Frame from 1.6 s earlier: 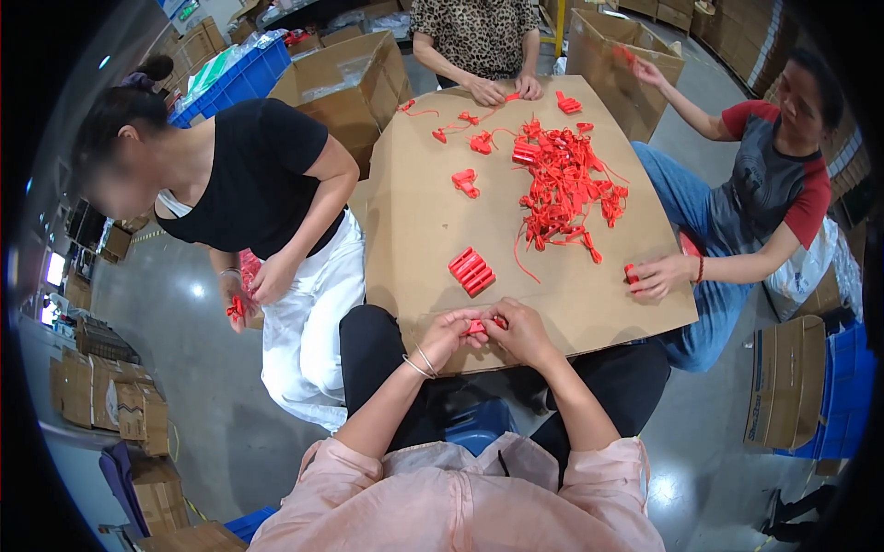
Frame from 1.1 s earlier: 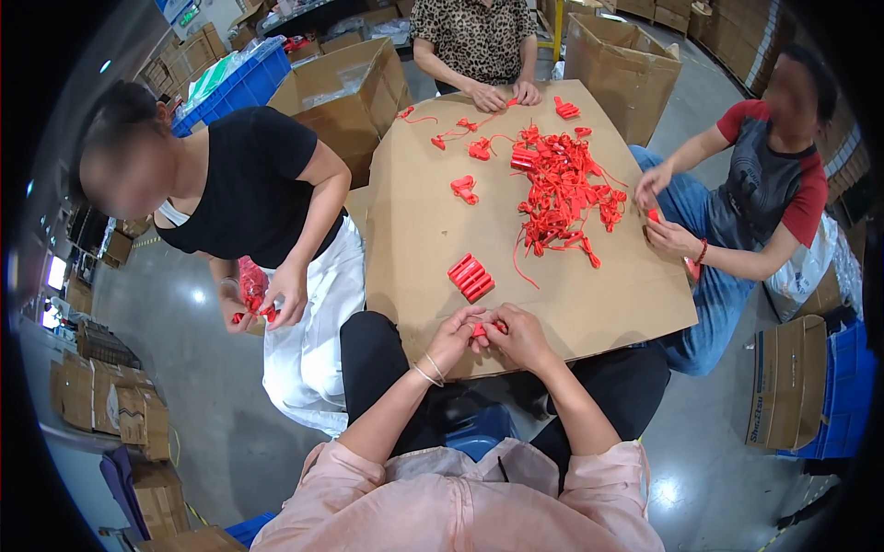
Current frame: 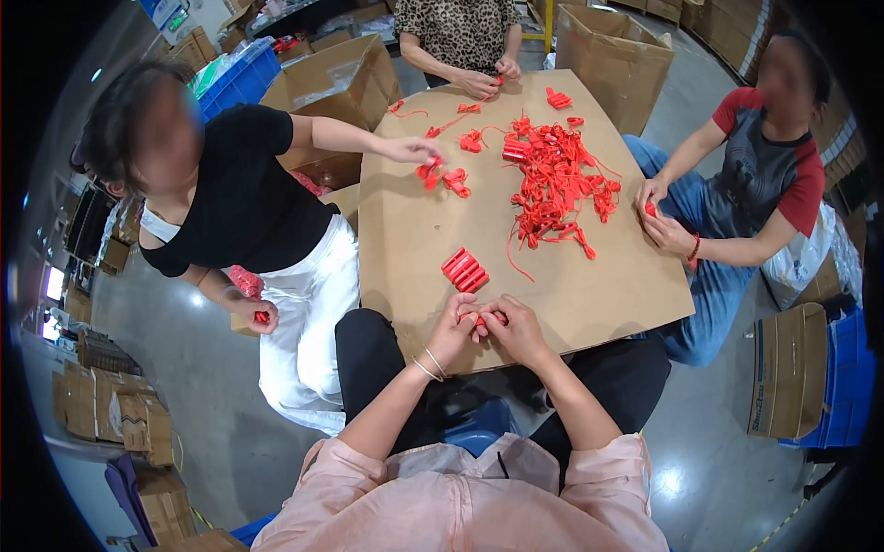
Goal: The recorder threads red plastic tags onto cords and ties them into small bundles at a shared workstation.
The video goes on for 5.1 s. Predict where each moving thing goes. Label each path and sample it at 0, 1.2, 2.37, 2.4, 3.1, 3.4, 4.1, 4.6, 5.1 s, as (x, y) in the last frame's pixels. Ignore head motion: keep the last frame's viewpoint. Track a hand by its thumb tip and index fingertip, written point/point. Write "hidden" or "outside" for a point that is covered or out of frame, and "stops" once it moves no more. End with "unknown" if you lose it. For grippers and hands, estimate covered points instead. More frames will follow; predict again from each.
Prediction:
red tag bundle on cord: (479, 322) (480, 319) (483, 318) (483, 318) (490, 321) (494, 323) (511, 306) (506, 287) (499, 296)
left hand: (475, 315)/(475, 298) (476, 319)/(475, 303) (478, 319)/(479, 303) (478, 318)/(479, 303) (485, 315)/(488, 297) (489, 303)/(495, 292) (504, 262)/(510, 268) (496, 298)/(491, 283) (488, 287)/(481, 294)
right hand: (486, 315)/(488, 313) (485, 316)/(485, 311) (490, 316)/(490, 313) (490, 317)/(490, 313) (494, 314)/(498, 307) (501, 304)/(503, 302) (525, 280)/(518, 278) (541, 270)/(533, 262) (536, 280)/(529, 274)

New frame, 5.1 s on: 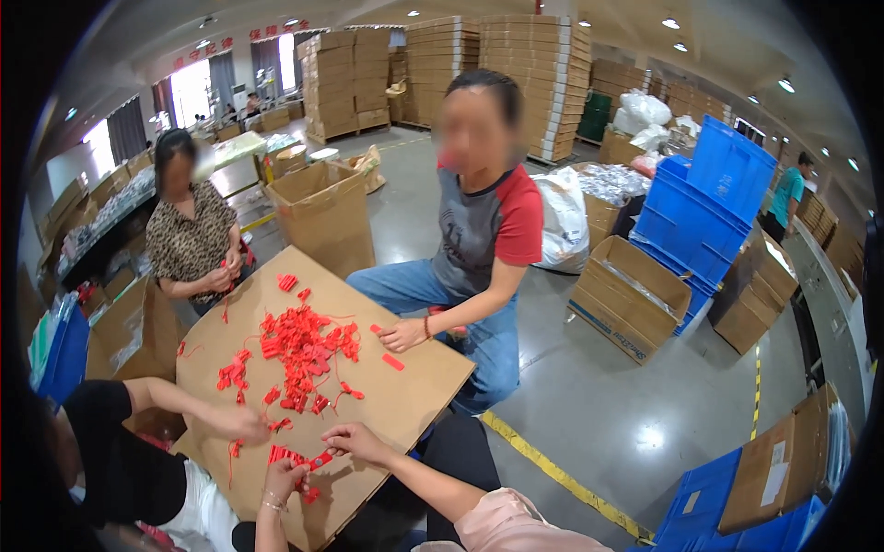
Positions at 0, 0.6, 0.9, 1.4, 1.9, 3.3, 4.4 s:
red tag bundle on cord: (314, 466) (310, 468) (316, 476) (336, 478) (312, 464) (306, 465) (312, 458)
left hand: (304, 465)/(303, 472) (290, 459)/(294, 462) (302, 455)/(307, 458) (337, 471)/(341, 479) (300, 461)/(308, 460) (307, 455)/(312, 460) (314, 451)/(314, 450)
right hand: (328, 440)/(322, 439) (331, 458)/(326, 455) (325, 472)/(322, 471) (326, 453)/(324, 454) (319, 458)/(315, 463) (321, 457)/(320, 454) (319, 445)/(315, 447)

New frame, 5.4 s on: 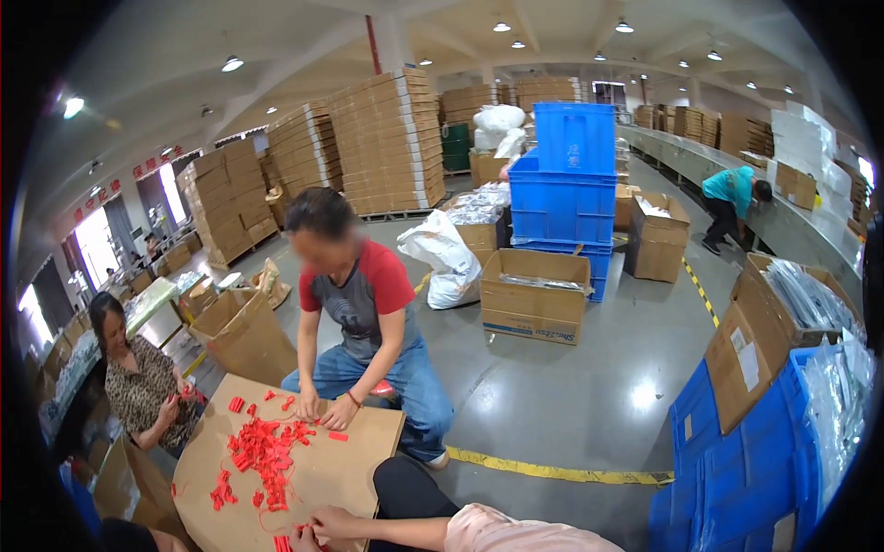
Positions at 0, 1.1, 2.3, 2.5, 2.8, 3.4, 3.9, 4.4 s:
left hand: (305, 525)/(307, 526) (310, 525)/(312, 528) (313, 527)/(314, 528) (312, 529)/(313, 527) (313, 531)/(313, 529) (311, 531)/(312, 533) (318, 526)/(319, 529) (329, 527)/(332, 528)

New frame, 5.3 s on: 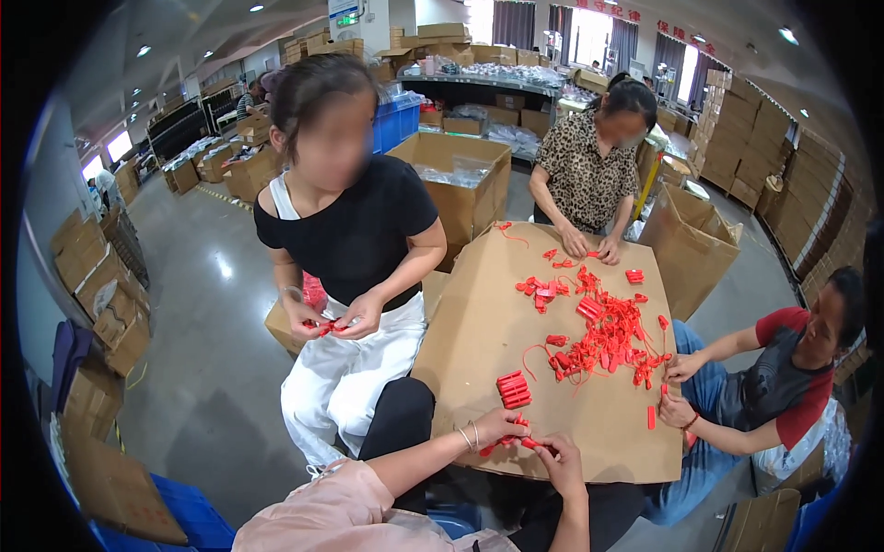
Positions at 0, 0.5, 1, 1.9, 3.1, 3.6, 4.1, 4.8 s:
red tag bundle on cord: (519, 437) (541, 433) (531, 432) (527, 432) (510, 438) (516, 364) (518, 314) (518, 314)
red cord with attached pieces: hidden hidden hidden (557, 364) (557, 364) (557, 364) (557, 363) (627, 411)
left hand: (527, 430)/(525, 431) (541, 431)/(539, 428) (546, 434)/(543, 429) (516, 414)/(518, 413) (509, 441)/(509, 438) (509, 358)/(513, 362) (517, 323)/(516, 317) (510, 392)/(501, 374)
right hand: (540, 447)/(540, 444) (555, 433)/(549, 430) (550, 432)/(549, 427) (538, 445)/(536, 430) (526, 439)/(524, 439) (530, 414)/(536, 406) (543, 399)/(547, 401) (680, 446)/(689, 428)

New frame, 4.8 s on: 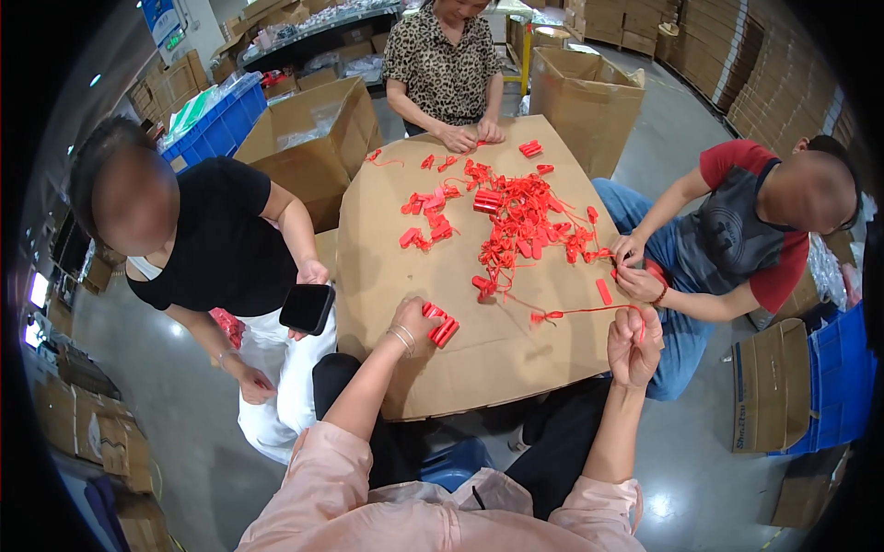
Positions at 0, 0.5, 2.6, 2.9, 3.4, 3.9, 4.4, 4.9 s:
red cord with attached pieces: (550, 316) (526, 312) (520, 335) hidden hidden hidden hidden (518, 332)
left hand: (441, 322)/(425, 307) (427, 310)/(424, 307) (465, 333)/(465, 337) (449, 348)/(448, 334) (430, 359)/(428, 343) (425, 368)/(428, 356) (424, 370)/(427, 360) (411, 375)/(416, 367)
right hand: (643, 331)/(645, 308) (580, 290)/(575, 282) (478, 338)/(477, 335) (481, 336)/(482, 330) (485, 322)/(486, 310) (483, 328)/(484, 318) (480, 326)/(483, 319) (455, 342)/(459, 335)

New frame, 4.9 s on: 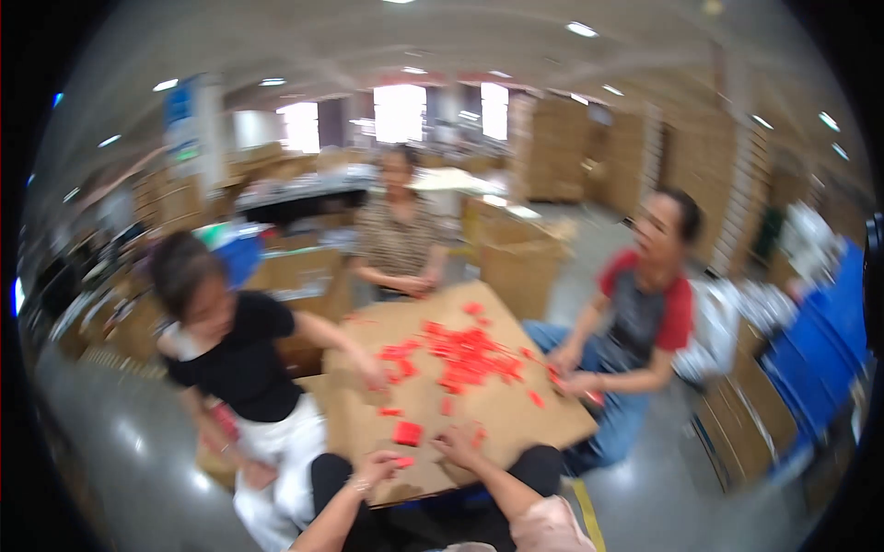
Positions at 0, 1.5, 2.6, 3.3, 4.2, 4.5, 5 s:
flat red plastic tag: (402, 462) (438, 454) stops
left hand: (399, 463)/(403, 459) (437, 457)/(440, 451) (441, 455)/(445, 450) (444, 454)/(448, 449) (450, 454)/(451, 448) (450, 455)/(448, 448) (446, 454)/(440, 446)
right hand: (432, 443)/(435, 441) (450, 450)/(451, 448) (451, 452)/(454, 448) stops

